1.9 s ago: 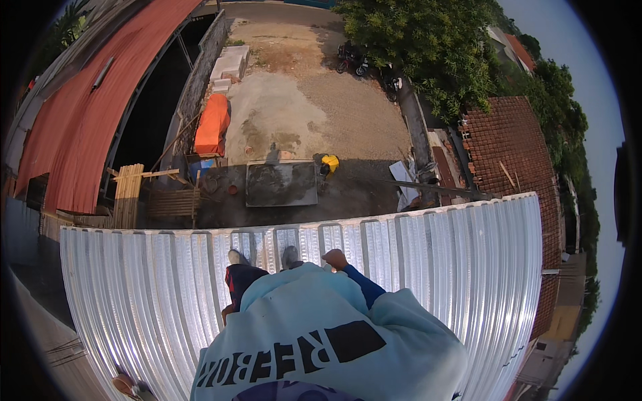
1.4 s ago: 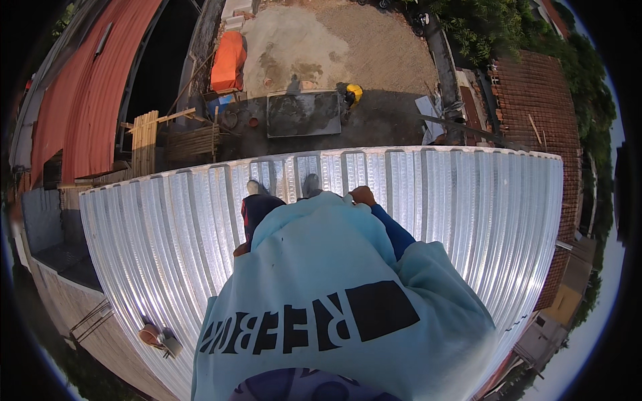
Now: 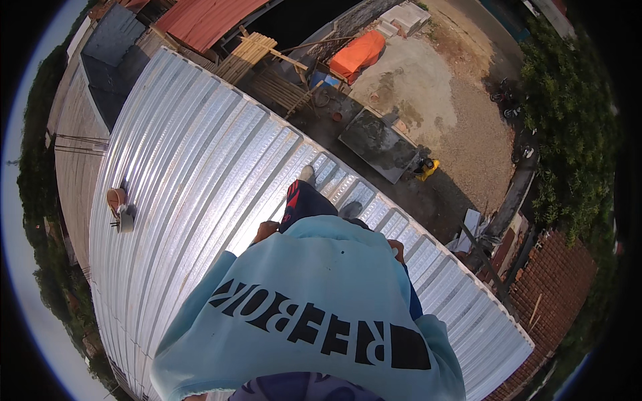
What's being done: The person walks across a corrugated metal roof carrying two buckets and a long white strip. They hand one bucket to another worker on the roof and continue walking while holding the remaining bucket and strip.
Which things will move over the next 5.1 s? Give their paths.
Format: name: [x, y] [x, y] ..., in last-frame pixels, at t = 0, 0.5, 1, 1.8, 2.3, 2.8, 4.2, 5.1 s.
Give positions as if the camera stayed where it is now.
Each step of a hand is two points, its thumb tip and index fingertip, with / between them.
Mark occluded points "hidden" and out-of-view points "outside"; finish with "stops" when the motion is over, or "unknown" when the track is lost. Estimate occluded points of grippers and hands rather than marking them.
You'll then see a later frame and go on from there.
left hand: [274, 235]/[277, 230] [285, 235]/[288, 232] [278, 231]/[280, 229] [267, 157]/[269, 157] [298, 143]/[297, 144] [301, 147]/[298, 149] [348, 181]/[353, 224] [332, 128]/[361, 189]
right hand: [381, 244]/[384, 244] [391, 241]/[394, 242] [385, 246]/[387, 245] [330, 247]/[331, 249] [282, 260]/[282, 262] [313, 252]/[312, 253] [298, 184]/[329, 167] [298, 182]/[321, 174]

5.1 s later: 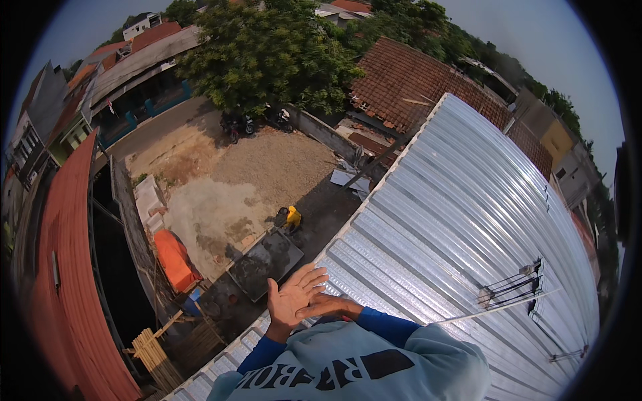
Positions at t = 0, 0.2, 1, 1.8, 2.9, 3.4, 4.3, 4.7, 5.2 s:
long white strip: [492, 310] [492, 310] [492, 310] [492, 310] [427, 301] [426, 305] [414, 268] [333, 235] [348, 176]
left hand: [263, 277]/[309, 265] [244, 290]/[288, 273] [272, 301]/[278, 300] [275, 368]/[275, 372] [361, 385]/[376, 384] [361, 378]/[372, 380] [296, 306]/[308, 314] [263, 282]/[275, 294] [254, 247]/[262, 256]
right hand: [299, 315]/[293, 300] [311, 306]/[315, 289] [362, 323]/[373, 318] [400, 336]/[406, 333] [404, 334]/[404, 329] [394, 340]/[396, 337] [379, 333]/[382, 324] [405, 327]/[414, 324] [412, 304]/[417, 300]

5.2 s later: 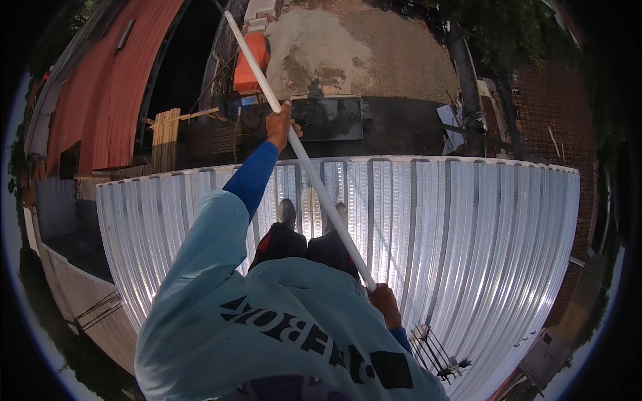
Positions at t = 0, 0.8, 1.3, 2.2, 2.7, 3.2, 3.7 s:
long white strip: [331, 211] [370, 223] [326, 205] [325, 154] [368, 171] [367, 173] [414, 198]
left hand: [284, 104]/[287, 119] [310, 149]/[313, 159] [247, 140]/[252, 145] [303, 132]/[305, 135] [337, 141]/[339, 143] [354, 150]/[358, 150] [365, 157]/[367, 157]
right hand: [365, 290]/[373, 291] [443, 311]/[455, 296] [447, 283]/[458, 270] [476, 278]/[506, 256] [531, 311]/[561, 297] [533, 325]/[567, 322] [534, 336]/[566, 335]

